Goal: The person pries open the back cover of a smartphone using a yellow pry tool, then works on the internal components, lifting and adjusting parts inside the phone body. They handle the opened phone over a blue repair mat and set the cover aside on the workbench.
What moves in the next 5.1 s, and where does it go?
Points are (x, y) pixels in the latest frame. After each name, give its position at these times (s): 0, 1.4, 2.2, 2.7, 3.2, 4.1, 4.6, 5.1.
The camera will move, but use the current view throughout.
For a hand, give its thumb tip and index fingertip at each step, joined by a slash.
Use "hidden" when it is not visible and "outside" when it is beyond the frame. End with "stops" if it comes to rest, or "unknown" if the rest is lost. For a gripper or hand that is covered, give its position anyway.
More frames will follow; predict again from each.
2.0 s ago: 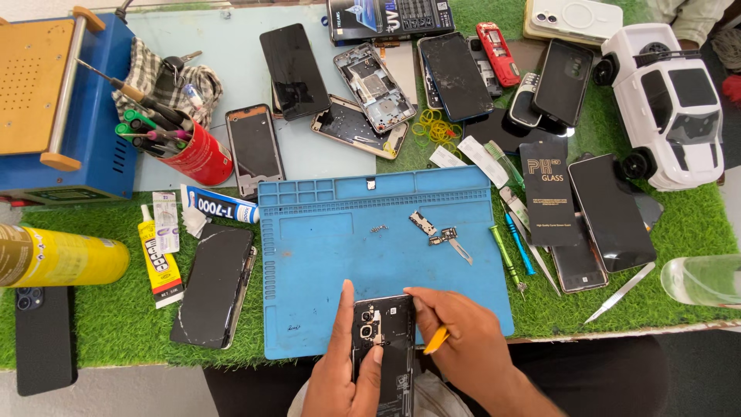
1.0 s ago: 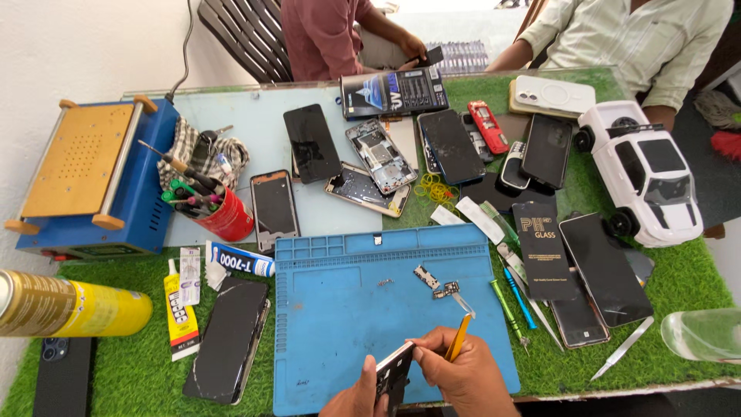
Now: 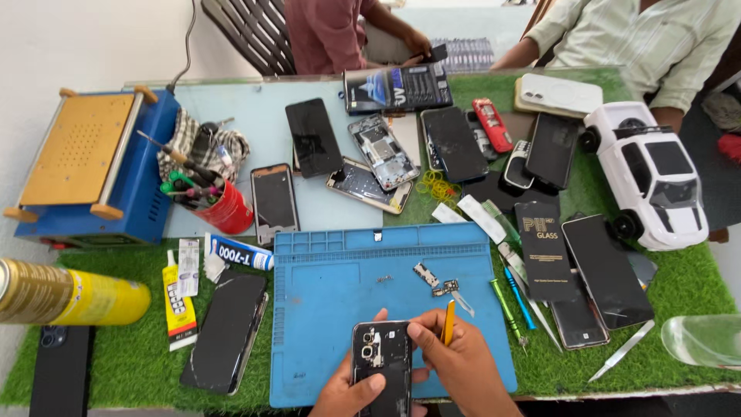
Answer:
opened black smartphone: (382, 376) (397, 370) (381, 367) (377, 371) (379, 376) (381, 375) (382, 382) (384, 385)
yellow tweezers (pry tool): (448, 324) (462, 336) (526, 320) (517, 343) (486, 359) (478, 357) (496, 352) (500, 336)
left hand: (377, 372)/(380, 319) (401, 369)/(407, 322) (377, 372)/(393, 312) (376, 372)/(388, 314) (380, 378)/(388, 315) (386, 382)/(388, 316) (388, 387)/(392, 327) (380, 388)/(400, 337)
right hand: (414, 332)/(412, 339) (431, 332)/(442, 333) (480, 313)/(457, 305) (474, 346)/(479, 333) (448, 346)/(455, 328) (448, 353)/(447, 343) (452, 352)/(448, 337) (462, 347)/(453, 338)

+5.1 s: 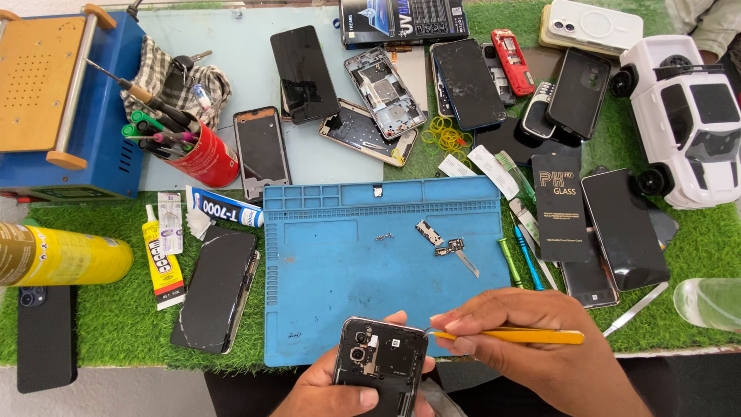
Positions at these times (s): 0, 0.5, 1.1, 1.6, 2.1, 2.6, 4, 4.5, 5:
opened black smartphone: (377, 378) (382, 378) (386, 381) (375, 387) (400, 382) (393, 372) (399, 334) (405, 335) (404, 338)
yellow tweezers (pry tool): (509, 336) (507, 335) (505, 348) (500, 383) (508, 348) (553, 334) (458, 336) (469, 298) (467, 292)
black inner phone cover with flap: (386, 349) (389, 351) (392, 359) (377, 367) (406, 356) (401, 333) (390, 303) (399, 302) (400, 304)
left hand: (372, 386)/(398, 322) (371, 388)/(406, 329) (369, 395)/(415, 339) (354, 409)/(399, 350) (392, 410)/(427, 338) (367, 348)/(413, 307) (357, 337)/(391, 282) (355, 325)/(407, 280) (355, 314)/(407, 278)
right hand: (465, 345)/(456, 335) (478, 338)/(468, 331) (481, 354)/(471, 341) (464, 388)/(456, 371) (503, 353)/(491, 339) (538, 336)/(525, 311) (433, 335)/(422, 300) (430, 299)/(431, 303) (430, 301)/(435, 306)

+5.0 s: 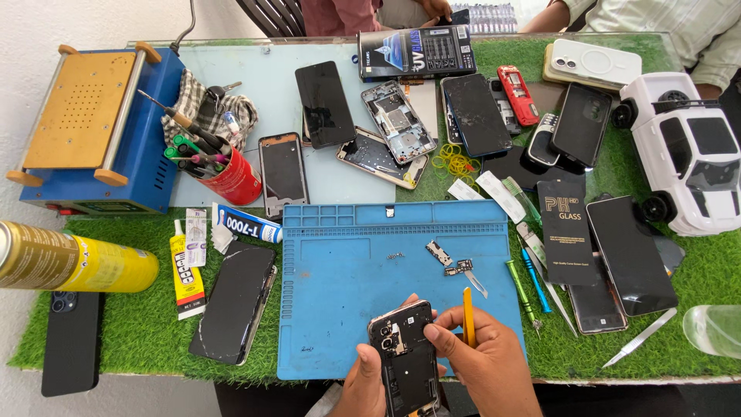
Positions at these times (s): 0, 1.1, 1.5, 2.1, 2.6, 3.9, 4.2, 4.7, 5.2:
yellow tweezers (pry tool): (469, 319) (465, 323) (467, 321) (471, 324) (463, 316) (464, 331) (472, 340) (436, 343) (429, 337)
left hand: (359, 337)/(409, 303) (359, 341)/(411, 308) (360, 338)/(422, 311) (358, 335)/(427, 312) (365, 335)/(422, 314) (358, 321)/(420, 304) (363, 319)/(420, 300) (367, 320)/(418, 319) (364, 316)/(407, 316)
right hand: (432, 327)/(437, 333) (433, 322)/(431, 314) (437, 320)/(439, 326) (444, 322)/(446, 321) (433, 321)/(443, 321) (430, 335)/(430, 303) (439, 342)/(440, 313) (412, 371)/(421, 291) (409, 359)/(417, 290)

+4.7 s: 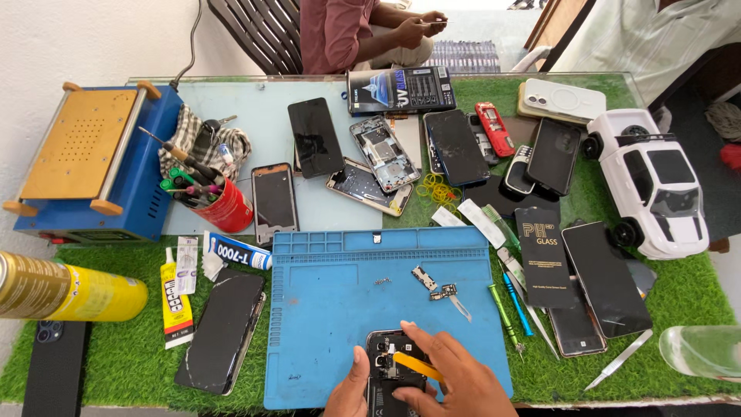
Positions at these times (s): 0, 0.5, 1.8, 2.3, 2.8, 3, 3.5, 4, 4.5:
opened black smartphone: (397, 387) (389, 380) (396, 352) (392, 377) (387, 393) (384, 402) (396, 399) outside outside
yellow tweezers (pry tool): (421, 367) (411, 355) (409, 350) (398, 364) (409, 390) (430, 407) (446, 345) (479, 294) (461, 278)
black inner phone cover with flap: (401, 356) (392, 347) (400, 331) (399, 332) (402, 351) (411, 360) (432, 336) (436, 322) (433, 318)
left hand: (355, 345)/(405, 344) (352, 341)/(396, 341) (360, 304)/(386, 290) (355, 314)/(417, 327) (355, 325)/(419, 340) (363, 330)/(421, 355) (363, 323)/(429, 339) (376, 342)/(444, 350) (378, 345)/(445, 363)
right hand: (398, 397)/(407, 316) (395, 385)/(403, 315) (423, 356)/(415, 304) (434, 369)/(416, 299) (442, 381)/(419, 312) (460, 391)/(428, 320) (459, 340)/(440, 312) (456, 300)/(457, 302) (445, 290)/(448, 302)

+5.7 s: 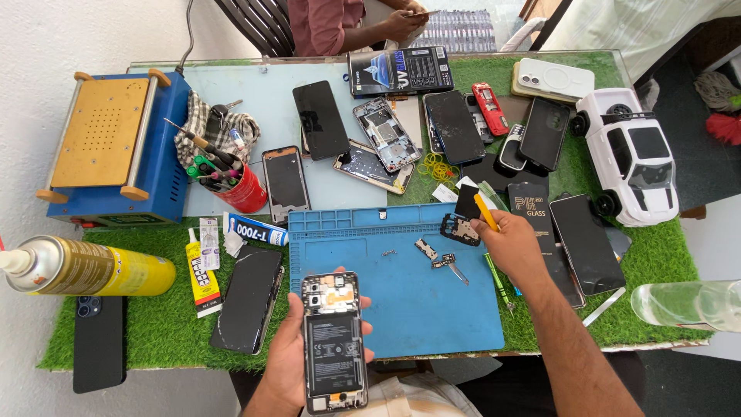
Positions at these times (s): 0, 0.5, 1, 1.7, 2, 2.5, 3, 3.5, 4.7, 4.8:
opened black smartphone: (333, 342) (320, 335) (346, 325) (371, 335) (377, 339) (383, 342) (384, 346) stops
yellow tweezers (pry tool): (486, 212) (471, 216) (470, 249) (437, 286) stops
left hand: (290, 291)/(343, 270) (268, 293)/(319, 264) (293, 286)/(351, 256) (321, 318)/(381, 270) (329, 328)/(388, 280) (344, 322)/(396, 286) (348, 326)/(398, 289) (338, 305)/(396, 284) (333, 306)/(392, 281) (332, 306)/(393, 281)
right hand: (474, 221)/(478, 229) (464, 226)/(472, 222) (467, 257)/(469, 244) (420, 338)/(425, 324) (405, 324)/(407, 311) (408, 326)/(407, 314) (413, 325)/(407, 315) (416, 329)/(407, 319) (409, 336)/(409, 314) (408, 336)/(408, 318)

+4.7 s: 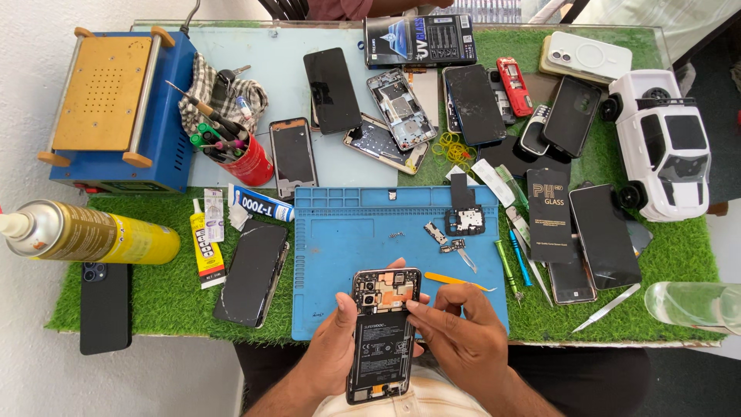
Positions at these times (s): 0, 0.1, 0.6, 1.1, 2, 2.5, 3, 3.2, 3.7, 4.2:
opened black smartphone: (383, 335) (383, 335) (387, 340) (391, 347) (375, 288) (397, 325) (402, 332) stops
left hand: (337, 290)/(398, 266) (335, 290)/(399, 266) (337, 294)/(405, 272) (331, 288)/(412, 271) (311, 246)/(381, 216) (341, 284)/(418, 252) (355, 287)/(423, 261) (355, 284)/(423, 262) (352, 276)/(424, 258) (355, 279)/(422, 264)
right hand: (412, 323)/(414, 302) (412, 323)/(413, 306) (418, 332)/(419, 320) (443, 337)/(461, 312) (428, 321)/(415, 317) (443, 317)/(452, 250) (440, 310)/(441, 263) (436, 310)/(438, 264) (440, 307)/(436, 263) (431, 309)/(433, 266)

